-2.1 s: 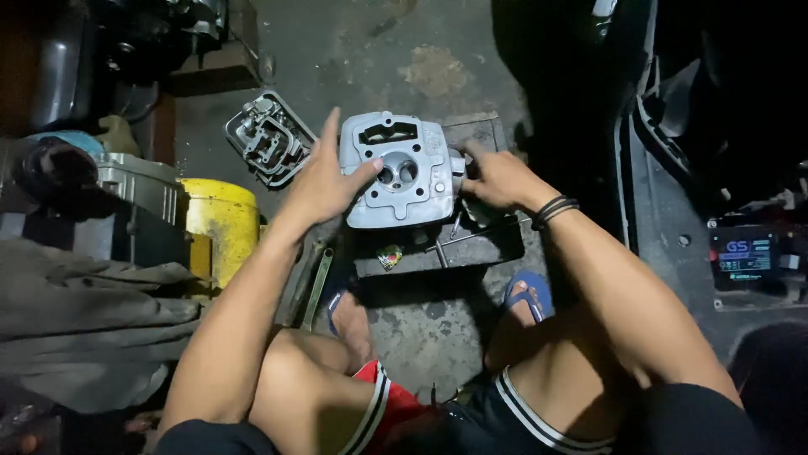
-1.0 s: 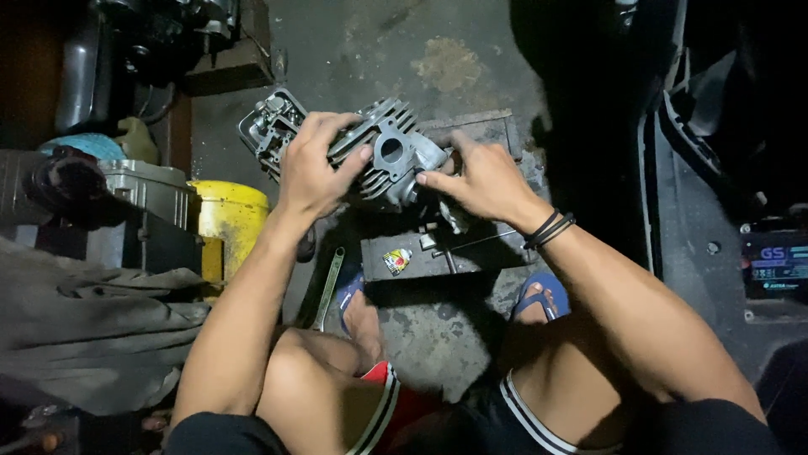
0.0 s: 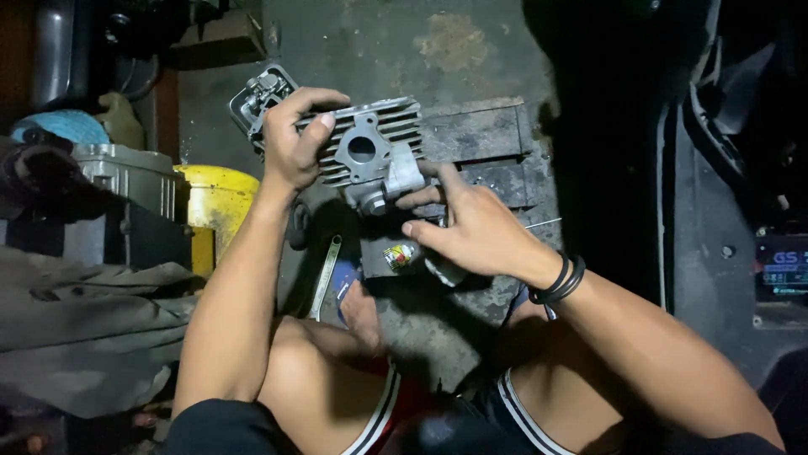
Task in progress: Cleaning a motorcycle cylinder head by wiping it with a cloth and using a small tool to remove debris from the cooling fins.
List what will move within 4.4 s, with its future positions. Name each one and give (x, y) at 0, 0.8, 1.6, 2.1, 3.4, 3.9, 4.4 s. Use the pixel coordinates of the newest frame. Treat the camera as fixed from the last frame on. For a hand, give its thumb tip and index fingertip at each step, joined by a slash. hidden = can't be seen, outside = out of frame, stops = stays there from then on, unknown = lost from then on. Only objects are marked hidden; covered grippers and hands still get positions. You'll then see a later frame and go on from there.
silver finned cylinder head: (371, 153) (370, 150) (349, 119) (341, 116) (406, 145) (423, 150) (418, 147)
dirty grey rag: (444, 268) (443, 258) (432, 236) (414, 224) (482, 243) (508, 232) (527, 217)
left hand: (329, 123)/(348, 103) (330, 113)/(333, 103) (294, 71)/(301, 91) (287, 66)/(301, 62) (384, 115)/(371, 105) (403, 120)/(391, 111) (385, 115)/(363, 98)
right hand: (414, 234)/(420, 169) (421, 221)/(423, 155) (409, 198)/(402, 125) (394, 184)/(389, 102) (454, 204)/(466, 170) (473, 193)/(486, 174) (515, 188)/(524, 163)

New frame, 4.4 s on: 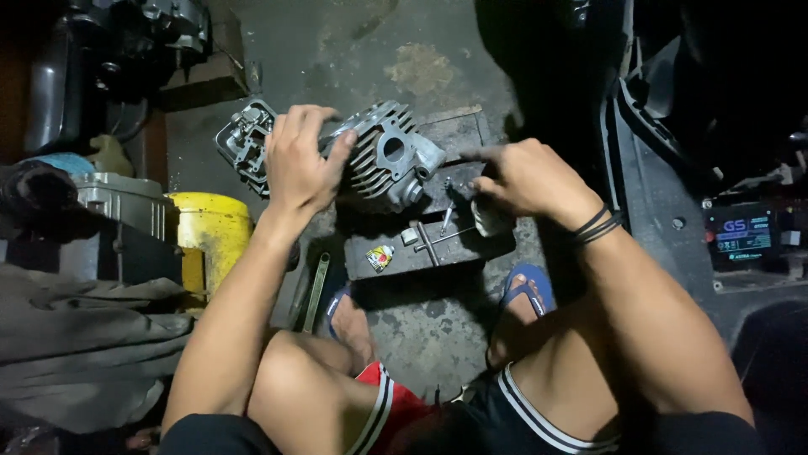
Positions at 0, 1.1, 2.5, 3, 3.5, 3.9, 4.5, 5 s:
silver finned cylinder head: (385, 157) (370, 159) (375, 157) (378, 161) (374, 160) (370, 155) (352, 157) (352, 157)
dirty grey rag: (489, 212) (456, 111) (411, 166) (416, 165) (443, 125) (400, 157) (445, 154) (474, 161)
left hand: (354, 131)/(336, 120) (338, 197)/(315, 146) (392, 203)/(367, 135) (392, 202)/(365, 133) (388, 196)/(358, 132) (386, 194)/(360, 126) (429, 170)/(421, 113) (445, 172)/(432, 160)
right hand: (474, 186)/(481, 165) (489, 107)/(478, 87) (414, 167)/(447, 139) (427, 177)/(444, 150) (463, 139)/(457, 117) (420, 158)/(409, 138) (465, 140)/(452, 136) (528, 113)/(506, 122)

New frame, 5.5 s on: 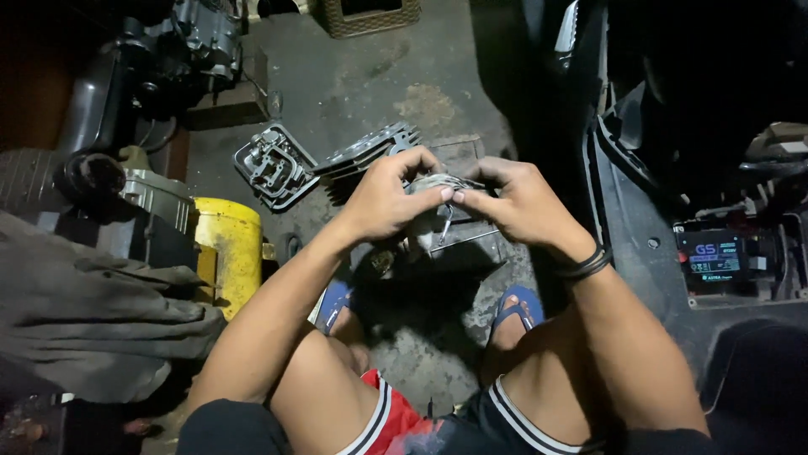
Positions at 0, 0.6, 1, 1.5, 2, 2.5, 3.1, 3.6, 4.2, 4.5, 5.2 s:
dirty grey rag: (437, 202) (465, 190) (494, 189) (470, 170) (440, 226) (476, 200) (479, 200) (460, 222) (479, 178) (535, 150) (509, 157)
left hand: (447, 196)/(438, 181) (419, 198)/(414, 187) (423, 210)/(427, 195) (463, 211)/(462, 136) (451, 192)/(452, 178) (458, 209)/(470, 163) (446, 203)/(450, 195) (446, 204)/(453, 188) (470, 208)/(465, 156) (428, 188)/(429, 138) (401, 183)/(434, 162)
right hand: (461, 200)/(463, 191) (505, 165)/(514, 173) (555, 123)/(547, 144) (466, 201)/(462, 189) (466, 225)/(451, 204) (457, 248)/(450, 248) (468, 255)/(480, 257) (464, 253)/(459, 223) (508, 184)/(467, 169) (567, 138)/(536, 123) (528, 155)/(512, 130)

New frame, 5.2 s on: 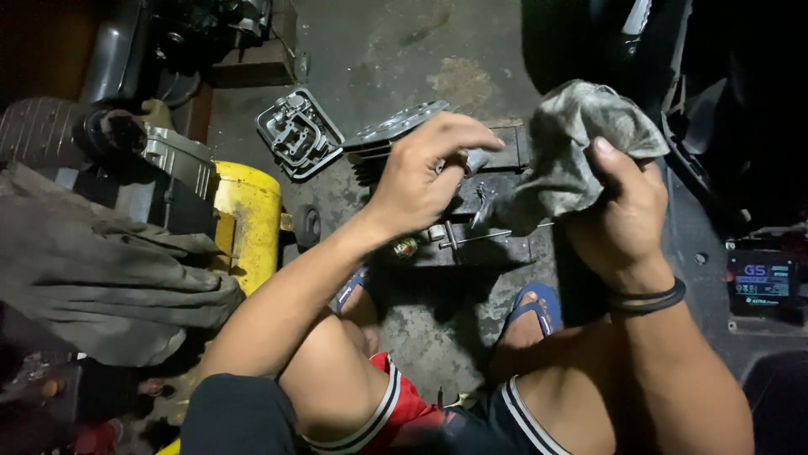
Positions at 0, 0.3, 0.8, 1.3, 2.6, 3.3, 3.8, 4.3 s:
silver finned cylinder head: (389, 142) (389, 142) (424, 143) (427, 141) (427, 150) (419, 153) (417, 146) (419, 145)
dirty grey rag: (578, 149) (545, 150) (452, 156) (451, 157) (451, 177) (447, 179) (442, 173) (445, 171)
left hand: (453, 167)/(494, 147) (410, 98)/(418, 77) (426, 122)/(419, 120) (427, 125)/(418, 125) (432, 129)/(423, 133) (429, 128)/(421, 132) stops
right hand: (602, 149)/(585, 119) (581, 135)/(557, 115) (428, 186)/(477, 185) (448, 189)/(483, 184) (445, 204)/(485, 218) (445, 200)/(475, 197) (429, 200)/(476, 201) (458, 185)/(482, 200)

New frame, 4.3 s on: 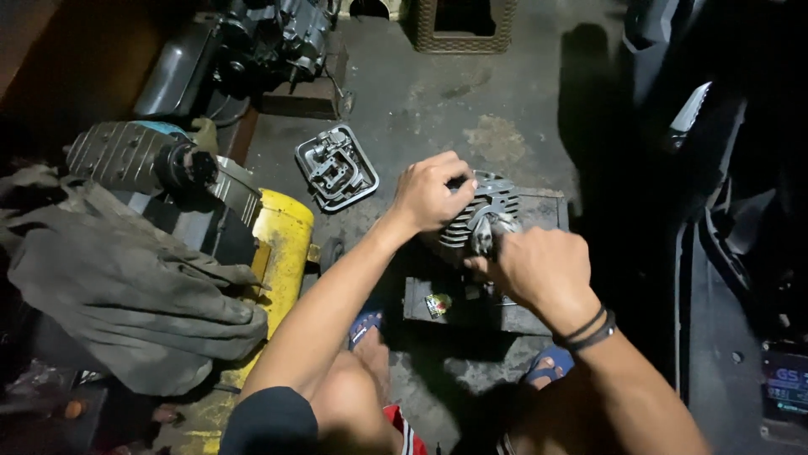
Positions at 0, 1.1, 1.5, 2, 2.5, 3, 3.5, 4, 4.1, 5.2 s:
silver finned cylinder head: (477, 214) (474, 209) (469, 212) (468, 211) (461, 213) (461, 215) (459, 212) (457, 210) (456, 213) (467, 208)
dirty grey rag: (490, 234) (476, 226) (485, 230) (479, 221) (475, 227) (479, 230) (476, 226) (476, 223) (476, 224) (469, 222)
right hand: (503, 252)/(523, 268) (453, 254)/(505, 247) (498, 242)/(492, 228) (451, 256)/(489, 216) (458, 260)/(488, 220) (489, 247)/(494, 231) (456, 243)/(489, 230) (464, 241)/(489, 226) (463, 242)/(488, 228) (454, 252)/(497, 247)

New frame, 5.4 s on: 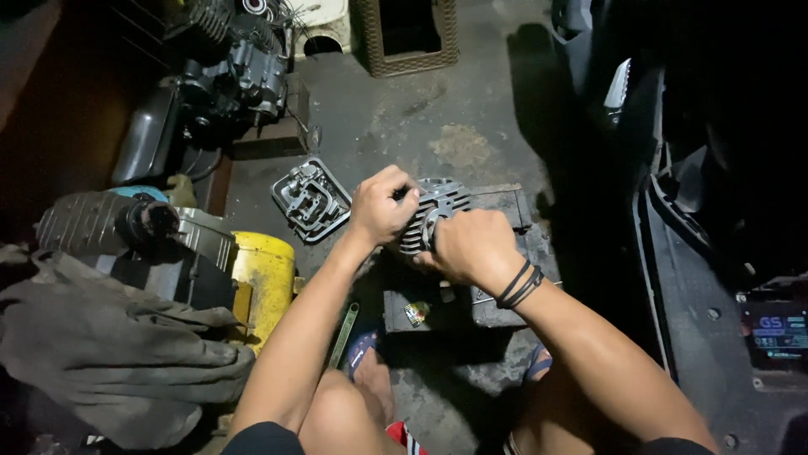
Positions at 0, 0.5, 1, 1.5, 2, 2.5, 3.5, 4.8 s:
dirty grey rag: (432, 230) (435, 228) (437, 233) (441, 236) (437, 237) (435, 233) (442, 242) (428, 247)
right hand: (424, 259)/(463, 248) (421, 252)/(467, 244) (419, 255)/(472, 250) (428, 259)/(477, 253) (422, 263)/(472, 255) (413, 260)/(464, 250) (438, 272)/(481, 259) (425, 227)/(427, 235)

